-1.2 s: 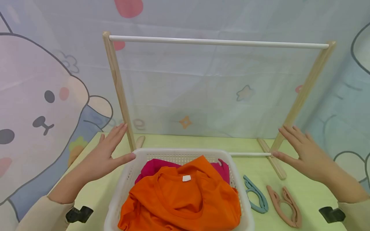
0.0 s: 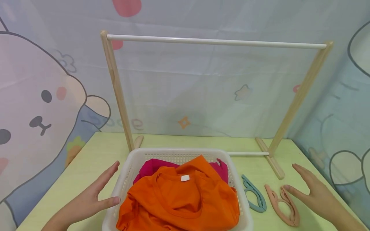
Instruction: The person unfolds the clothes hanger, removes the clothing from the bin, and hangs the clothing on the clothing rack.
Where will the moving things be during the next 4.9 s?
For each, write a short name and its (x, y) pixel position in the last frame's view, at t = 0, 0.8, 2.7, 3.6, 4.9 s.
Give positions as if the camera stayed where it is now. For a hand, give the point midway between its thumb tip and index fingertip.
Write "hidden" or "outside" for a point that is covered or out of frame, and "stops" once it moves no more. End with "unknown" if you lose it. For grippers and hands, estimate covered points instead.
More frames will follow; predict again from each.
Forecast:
pink folding clothes hanger: (283, 207) (283, 207) (285, 204) (280, 185) (256, 157)
left hand: (122, 174) (123, 183) (123, 186) (122, 184) (145, 153)
right hand: (282, 169) (281, 183) (283, 190) (278, 172) (255, 148)

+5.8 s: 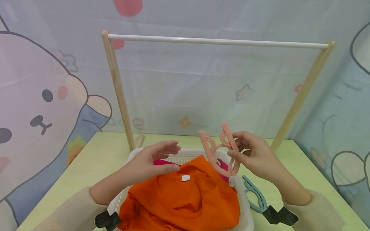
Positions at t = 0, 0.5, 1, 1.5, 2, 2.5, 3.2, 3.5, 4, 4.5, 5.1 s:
pink folding clothes hanger: (221, 152) (209, 156) (204, 159) (203, 162) (205, 164) (207, 173) (203, 171) (202, 169) (194, 164) (191, 161) (188, 159)
left hand: (178, 151) (192, 151) (196, 158) (196, 161) (198, 163) (200, 170) (191, 164) (186, 161) (177, 151) (173, 147) (169, 146)
right hand: (223, 144) (213, 147) (207, 150) (207, 153) (206, 153) (206, 152) (214, 148) (217, 146) (223, 145) (224, 147) (224, 149)

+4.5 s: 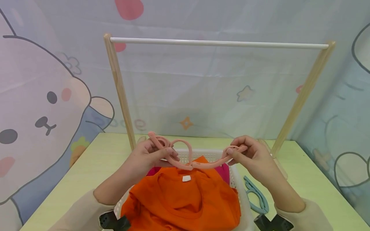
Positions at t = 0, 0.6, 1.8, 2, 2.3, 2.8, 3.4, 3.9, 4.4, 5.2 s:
pink folding clothes hanger: (191, 161) (189, 160) (189, 166) (189, 166) (189, 166) (188, 165) (187, 167) (183, 166) (181, 164) (181, 160)
left hand: (173, 148) (170, 147) (173, 152) (174, 152) (174, 151) (173, 150) (171, 151) (166, 149) (162, 148) (160, 146)
right hand: (225, 148) (224, 150) (214, 166) (215, 167) (216, 165) (218, 158) (229, 149) (238, 145) (240, 144) (241, 143)

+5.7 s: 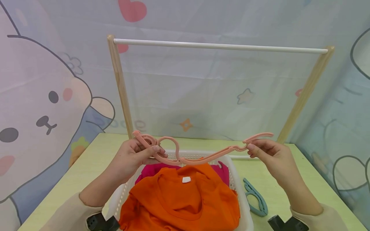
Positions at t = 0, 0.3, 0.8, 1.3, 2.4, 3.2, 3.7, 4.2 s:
pink folding clothes hanger: (181, 160) (181, 160) (191, 164) (196, 167) (198, 169) (202, 159) (204, 153) (205, 150)
left hand: (161, 147) (163, 147) (174, 150) (180, 151) (182, 154) (177, 145) (175, 146) (174, 147)
right hand: (242, 145) (242, 142) (223, 144) (204, 152) (194, 169) (198, 158) (201, 153) (202, 149)

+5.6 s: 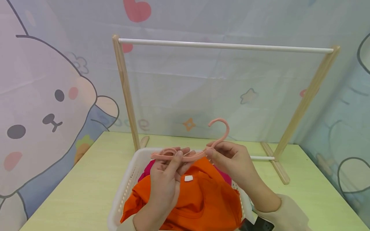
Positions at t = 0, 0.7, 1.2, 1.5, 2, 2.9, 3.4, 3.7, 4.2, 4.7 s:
pink folding clothes hanger: (208, 151) (214, 152) (216, 157) (215, 159) (215, 161) (213, 162) (217, 161) (218, 160) (221, 157) (226, 152)
left hand: (180, 148) (179, 152) (185, 158) (188, 165) (190, 171) (189, 171) (185, 160) (181, 156) (172, 152) (167, 147)
right hand: (204, 148) (210, 150) (212, 154) (211, 157) (209, 160) (207, 162) (210, 160) (213, 160) (216, 156) (219, 150)

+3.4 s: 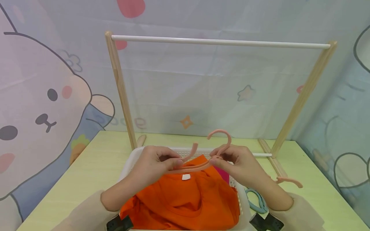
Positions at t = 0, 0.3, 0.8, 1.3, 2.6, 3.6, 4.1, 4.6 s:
pink folding clothes hanger: (214, 159) (215, 158) (218, 155) (223, 150) (228, 143) (234, 146) (234, 148) (234, 150)
left hand: (181, 159) (178, 154) (169, 150) (163, 146) (161, 136) (160, 151) (156, 162) (158, 173)
right hand: (208, 159) (210, 158) (213, 154) (216, 148) (221, 141) (226, 143) (227, 145) (227, 147)

